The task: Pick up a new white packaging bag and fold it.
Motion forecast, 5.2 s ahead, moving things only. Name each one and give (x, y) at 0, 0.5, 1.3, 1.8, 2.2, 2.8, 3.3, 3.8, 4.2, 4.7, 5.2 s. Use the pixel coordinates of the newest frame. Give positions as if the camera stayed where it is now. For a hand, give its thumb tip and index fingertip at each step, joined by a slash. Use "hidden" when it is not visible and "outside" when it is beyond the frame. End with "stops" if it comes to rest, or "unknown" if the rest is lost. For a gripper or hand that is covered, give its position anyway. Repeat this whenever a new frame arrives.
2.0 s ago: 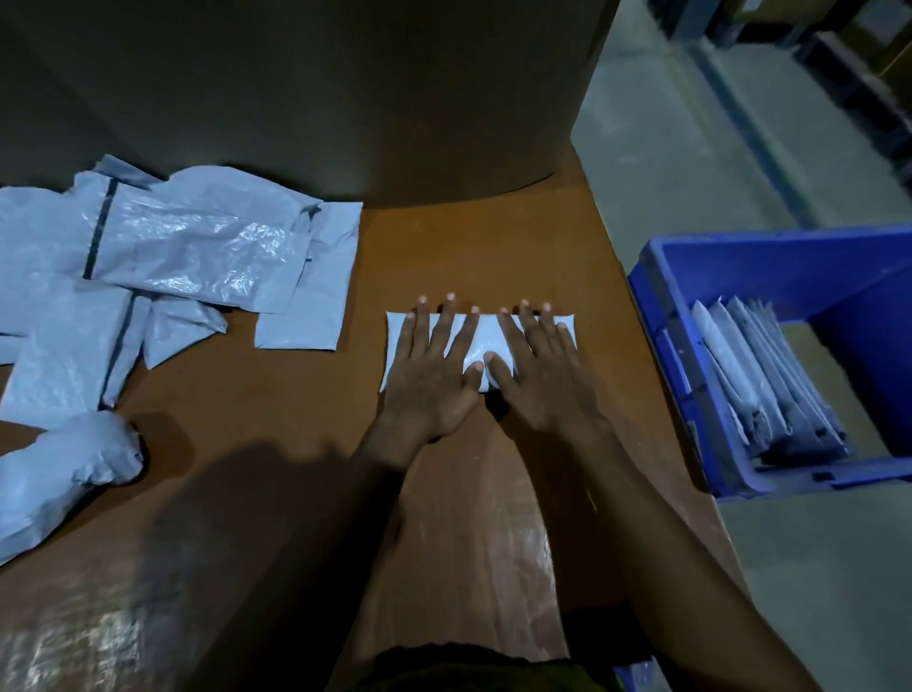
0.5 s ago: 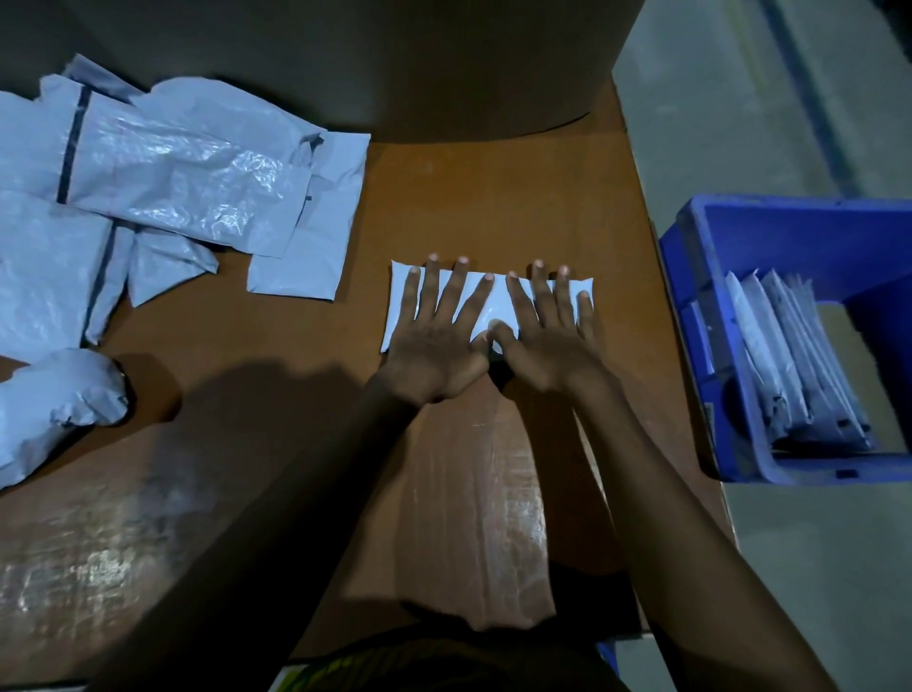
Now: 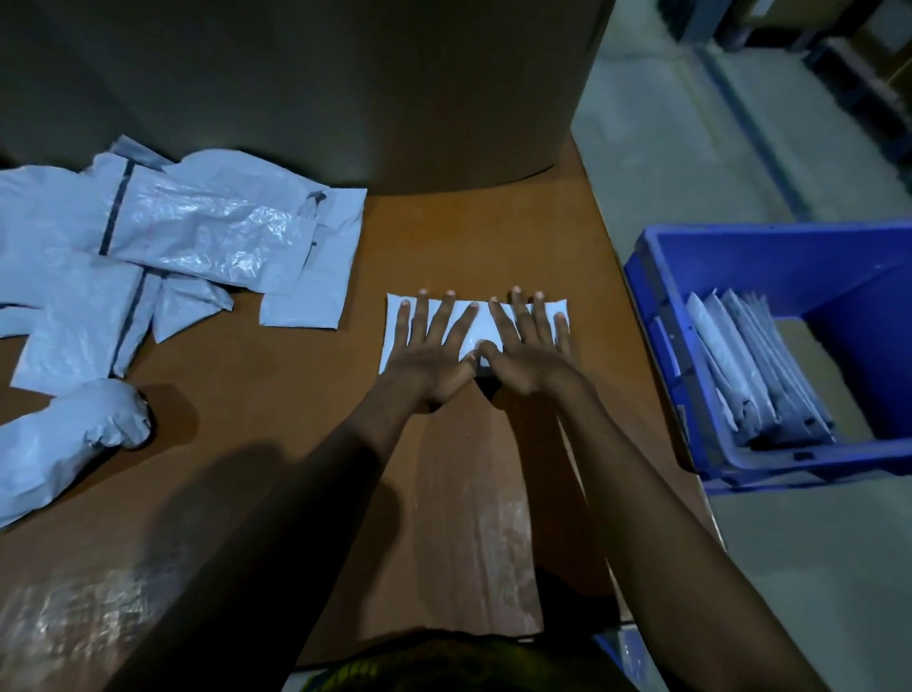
left hand: (479, 349)/(466, 298) (504, 340)/(501, 302) (500, 343)/(497, 323) (496, 368)/(497, 353) (454, 339)/(451, 322) (400, 379)/(414, 348) (423, 340)/(430, 306) (459, 347)/(455, 307) (464, 352)/(456, 309) (417, 395)/(441, 341) (390, 310)/(353, 269)
right hand: (482, 339)/(496, 299) (520, 327)/(532, 295) (540, 365)/(539, 353) (534, 332)/(531, 339) (527, 339)/(530, 328) (476, 354)/(476, 329) (472, 341)/(469, 319) (479, 344)/(492, 300) (477, 348)/(491, 300) (537, 386)/(540, 343) (583, 296)/(600, 267)

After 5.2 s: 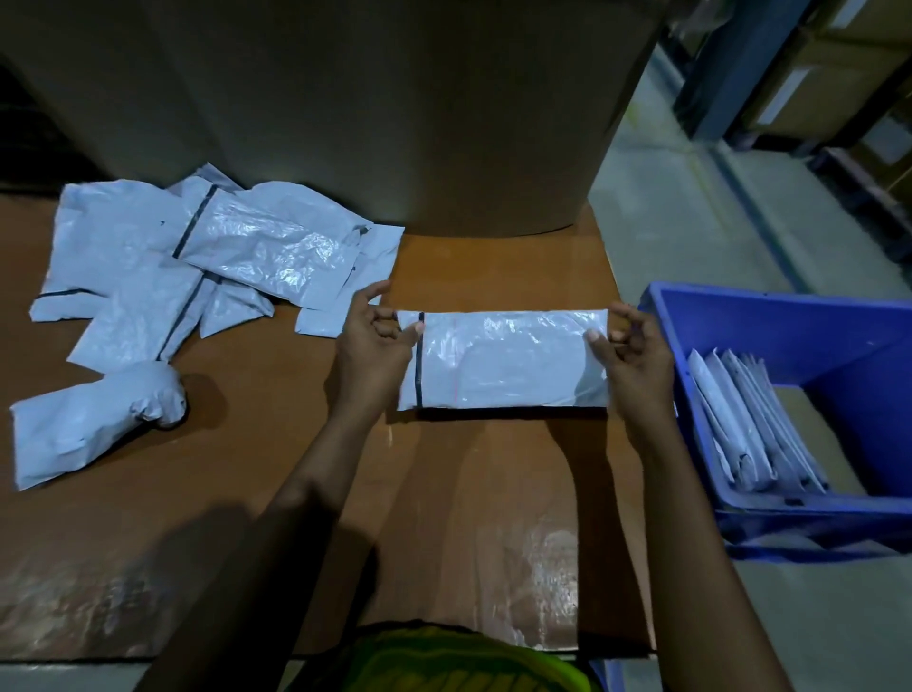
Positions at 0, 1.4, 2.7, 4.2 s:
white packaging bag: (503, 360) (493, 379) (495, 379) (488, 384)
left hand: (419, 325)/(391, 287) (485, 422)/(488, 396) (427, 371)/(430, 368) (415, 378)/(411, 348)
right hand: (592, 332)/(609, 307) (538, 402)/(536, 386) (472, 374)/(468, 360) (441, 377)/(444, 341)

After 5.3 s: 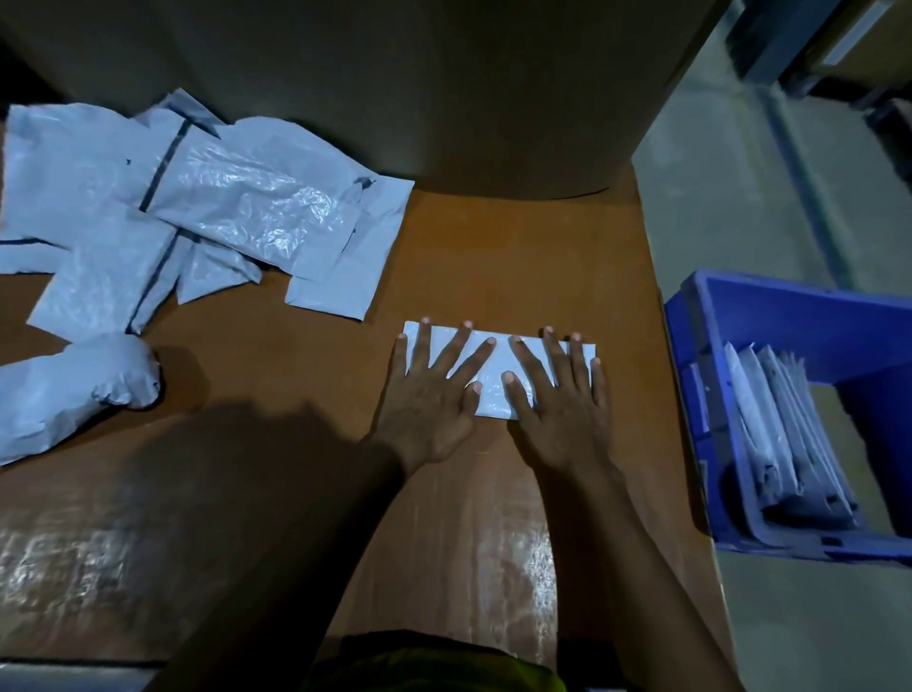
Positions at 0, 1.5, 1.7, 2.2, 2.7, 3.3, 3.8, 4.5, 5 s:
white packaging bag: (497, 375) (498, 397) (497, 397) (497, 394) (502, 398) (494, 392) (494, 392) (498, 402) (527, 397)
left hand: (480, 384)/(483, 340) (469, 372)/(457, 319) (482, 395)/(478, 341) (478, 394)/(481, 348) (428, 381)/(428, 335) (430, 381)/(426, 333) (489, 395)/(497, 352) (452, 405)/(454, 359) (425, 375)/(442, 366)
right hand: (518, 378)/(526, 337) (528, 375)/(534, 346) (516, 396)/(528, 351) (512, 398)/(528, 356) (445, 383)/(449, 342) (527, 394)/(549, 353) (531, 393)/(552, 354) (526, 428)/(569, 383) (606, 437)/(609, 416)

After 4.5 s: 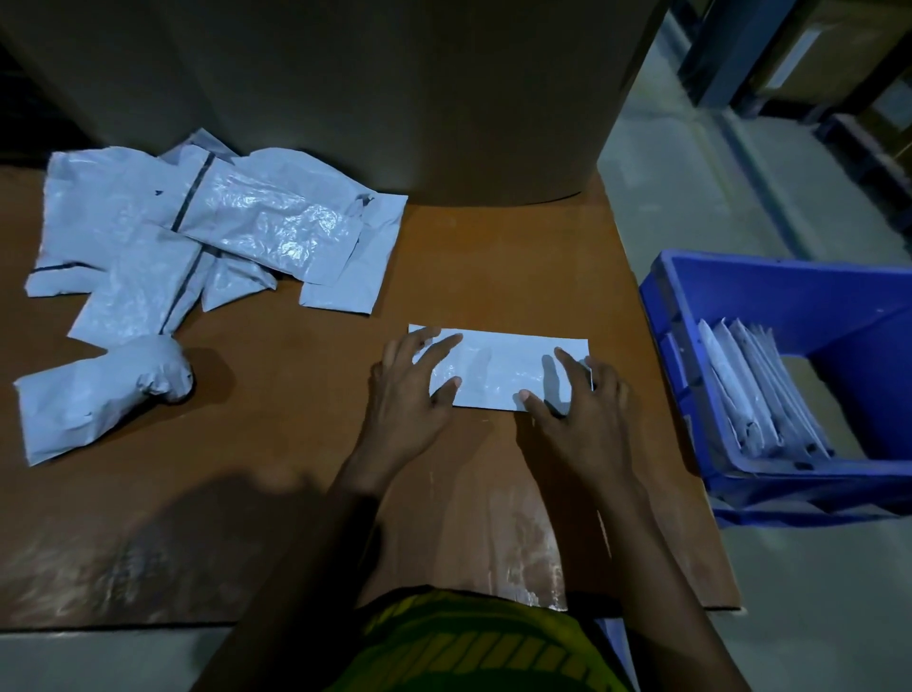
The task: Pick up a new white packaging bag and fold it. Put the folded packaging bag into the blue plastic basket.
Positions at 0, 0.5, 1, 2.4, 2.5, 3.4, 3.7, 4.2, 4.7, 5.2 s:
white packaging bag: (499, 371) (523, 359) (614, 334) (832, 402) (825, 397) (803, 415) (810, 411) (838, 414) hidden hidden
left hand: (458, 376)/(457, 336) (432, 348)/(447, 337) (504, 284)/(519, 272) (774, 346)/(783, 343) (769, 342)/(774, 342) (809, 374)/(771, 366) (816, 374)/(775, 367) (847, 351)/(802, 355) (760, 300)/(748, 297) (414, 319)/(421, 309)
right hand: (526, 391)/(560, 351) (596, 390)/(597, 370) (702, 378)/(710, 357) (895, 435)/(901, 426) (872, 433)/(876, 433) (839, 422)/(830, 441) (835, 423)/(832, 443) (859, 375)/(846, 390) (845, 360)/(831, 352) (523, 320)/(511, 305)

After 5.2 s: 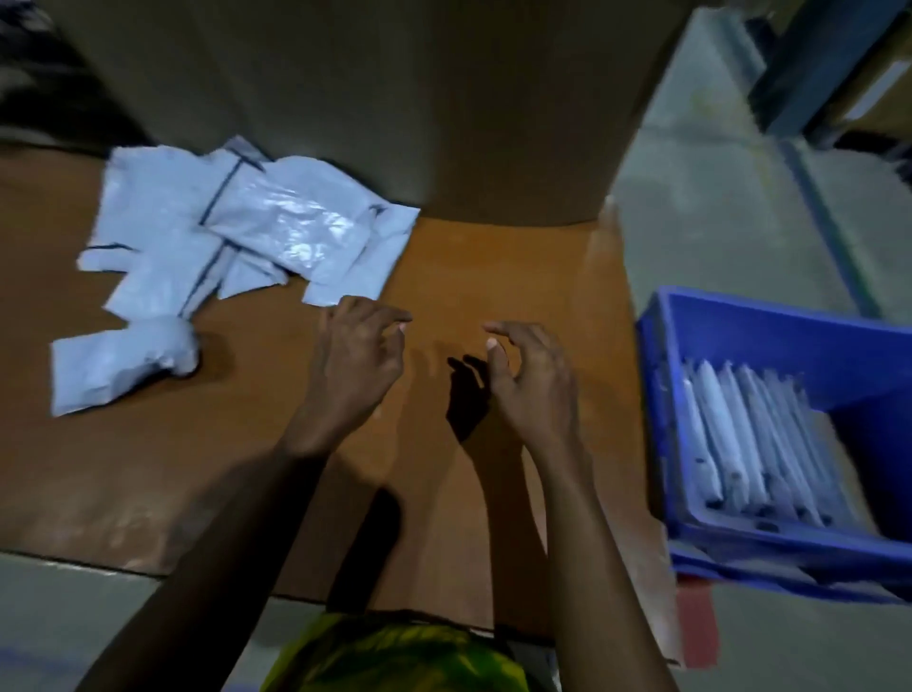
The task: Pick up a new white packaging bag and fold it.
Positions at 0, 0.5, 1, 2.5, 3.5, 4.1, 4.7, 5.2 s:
white packaging bag: (373, 260) (383, 251) (401, 271) (499, 353) (497, 356) (498, 361) (503, 353) (500, 353)
left hand: (394, 328)/(405, 319) (385, 316)/(364, 292) (378, 319)/(382, 317) (482, 344)/(480, 307) (477, 364)/(474, 318) (493, 360)/(501, 324) (502, 355)/(508, 320) (484, 377)/(485, 361)
right hand: (496, 342)/(488, 326) (407, 312)/(390, 292) (472, 353)/(457, 285) (514, 351)/(538, 323) (514, 347)/(549, 323) (520, 367)/(545, 340) (517, 358)/(545, 334) (533, 386)/(535, 379)

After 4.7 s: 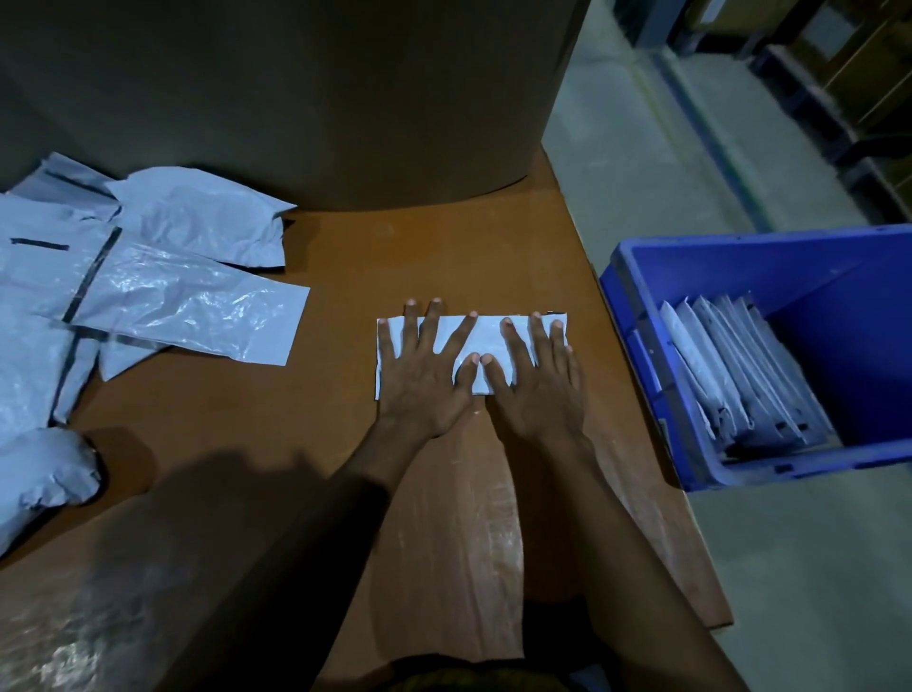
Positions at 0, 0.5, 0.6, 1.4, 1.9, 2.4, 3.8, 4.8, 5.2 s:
white packaging bag: (473, 355) (471, 358) (471, 358) (473, 355) (473, 356) (469, 358) (469, 358) (482, 382) (477, 396)
left hand: (474, 359)/(468, 316) (460, 388)/(456, 369) (461, 392)/(454, 370) (413, 359)/(432, 339) (398, 404)/(418, 378) (467, 373)/(458, 321) (404, 399)/(404, 345) (386, 334)/(384, 335) (460, 399)/(452, 351)
right hand: (492, 358)/(512, 321) (518, 385)/(517, 376) (517, 377)/(514, 381) (466, 361)/(468, 343) (482, 391)/(479, 381) (493, 361)/(500, 319) (525, 395)/(560, 350) (584, 325)/(591, 312) (489, 393)/(497, 351)

